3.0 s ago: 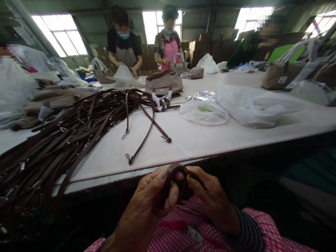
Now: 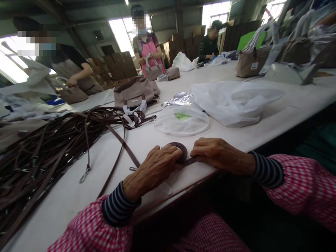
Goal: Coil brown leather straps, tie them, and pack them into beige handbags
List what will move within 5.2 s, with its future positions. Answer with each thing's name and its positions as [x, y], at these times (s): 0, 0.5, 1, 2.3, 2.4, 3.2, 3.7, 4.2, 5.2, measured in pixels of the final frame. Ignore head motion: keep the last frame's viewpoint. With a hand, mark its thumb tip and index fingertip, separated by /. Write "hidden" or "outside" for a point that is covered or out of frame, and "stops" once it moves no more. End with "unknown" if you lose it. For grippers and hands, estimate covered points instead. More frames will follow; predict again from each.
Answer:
brown leather strap: [177, 151] [180, 158] [176, 152] [98, 150] [106, 153] [116, 154] [131, 158] [167, 163] [165, 165]
white tie strip: [165, 188] [165, 188] [165, 188] hidden hidden [136, 161] [144, 164] [167, 161] [167, 157]
left hand: [183, 166]/[178, 164] [173, 162]/[183, 159] [181, 163]/[181, 161] [96, 153]/[103, 157] [102, 154]/[110, 156] [109, 153]/[119, 149] [127, 159]/[133, 163] [172, 174]/[169, 178] [173, 171]/[166, 153]
right hand: [194, 157]/[193, 160] [189, 153]/[181, 152] [183, 158]/[177, 154] [151, 177]/[151, 173] [150, 176]/[153, 169] [137, 164]/[139, 160] [138, 161]/[136, 162] [178, 187]/[177, 194] [165, 164]/[174, 163]

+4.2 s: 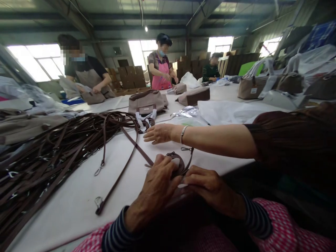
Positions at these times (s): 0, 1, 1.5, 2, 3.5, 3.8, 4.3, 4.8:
brown leather strap: [176, 164] [174, 166] [172, 169] [170, 169] [171, 169] [171, 168] stops
left hand: [180, 174]/[177, 178] [180, 173]/[175, 156] [171, 158]/[175, 164] [168, 157]/[171, 162] [170, 154]/[170, 160] [169, 153]/[168, 159] [169, 156]/[170, 162] [168, 156]/[169, 161]
right hand: [186, 185]/[184, 192] [176, 163]/[182, 165] [173, 160]/[179, 165] [173, 163]/[175, 161] [173, 166]/[174, 163] [177, 162]/[177, 160] [171, 167]/[173, 166] [172, 168]/[178, 173]

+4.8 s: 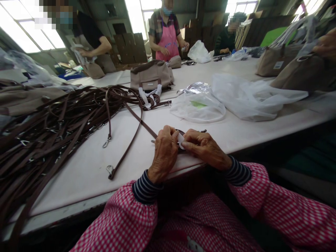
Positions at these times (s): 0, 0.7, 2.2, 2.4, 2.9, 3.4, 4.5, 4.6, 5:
brown leather strap: [180, 142] [181, 143] [155, 142] [154, 144] [154, 150] [133, 131] [137, 100] [141, 102] [141, 102]
white tie strip: [181, 140] [185, 136] [147, 126] [147, 127] [140, 121] [122, 118] [121, 89] [134, 101] [134, 101]
brown leather strap: [108, 111] [108, 111] [108, 111] [108, 111] [108, 111] [108, 111] [36, 74] outside outside
left hand: [176, 132]/[177, 137] [180, 149]/[182, 133] [161, 125]/[161, 129] [162, 126]/[160, 132] [167, 134]/[165, 137] [152, 124]/[154, 121] [25, 91]/[22, 86] outside outside
right hand: [181, 144]/[187, 148] [182, 137]/[187, 141] [155, 111]/[161, 117] [157, 114]/[166, 119] [148, 112]/[157, 117] [149, 132]/[153, 132] [137, 96]/[137, 95] [136, 100]/[135, 97] [106, 98]/[111, 96]

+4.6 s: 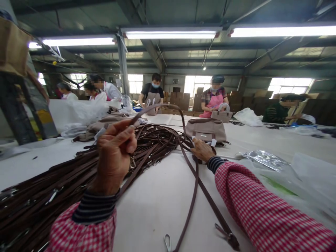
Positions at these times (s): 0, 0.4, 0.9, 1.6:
brown leather strap: [152, 108] [136, 72] [186, 103] hidden
left hand: [133, 128]/[130, 123] [109, 126]/[104, 121] [143, 167]/[136, 175] [180, 213]/[182, 205]
right hand: [193, 149]/[192, 146] [175, 142]/[177, 140] [180, 61]/[186, 73] unknown

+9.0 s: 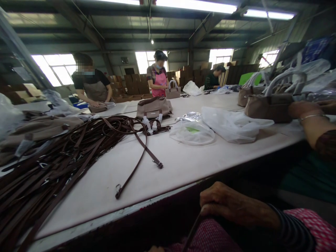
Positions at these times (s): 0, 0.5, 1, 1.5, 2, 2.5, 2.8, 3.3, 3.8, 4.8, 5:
brown leather strap: [194, 228] [201, 230] [152, 202] [172, 206] [174, 217] [160, 178] [174, 204] [162, 187] [163, 177] [157, 164] [162, 150]
right hand: [200, 212]/[207, 218] [202, 219]/[203, 225] [169, 223]/[166, 228] [185, 245]/outside [181, 212]/[174, 205] [176, 231]/outside [199, 201]/[197, 198] [177, 203]/[170, 208] [192, 215]/[189, 227] [176, 180]/[170, 183] [175, 175]/[168, 184]

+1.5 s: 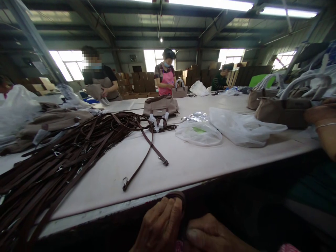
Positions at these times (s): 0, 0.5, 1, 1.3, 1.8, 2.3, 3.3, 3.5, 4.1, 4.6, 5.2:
brown leather strap: [177, 203] [180, 214] [168, 174] [180, 201] [170, 183] [170, 174] [166, 161] [171, 148] [190, 159] [193, 157] [194, 160]
left hand: [178, 215]/[185, 204] [179, 219]/[186, 235] [170, 173]/[171, 167] [182, 211]/[179, 209] [161, 164]/[175, 174] [178, 184]/[179, 181] [152, 143]/[167, 149] [170, 143]/[177, 142] [198, 173]/[194, 168] [191, 167]/[204, 167] [198, 171]/[200, 165]
right hand: [192, 241]/outside [187, 210]/[180, 203] [182, 227]/[173, 251] [207, 201]/[204, 198] [183, 200]/[176, 205] [199, 214]/[195, 225] [183, 178]/[177, 181] [182, 173]/[174, 181] [201, 165]/[195, 161] [205, 170]/[199, 160] [203, 168]/[199, 165]

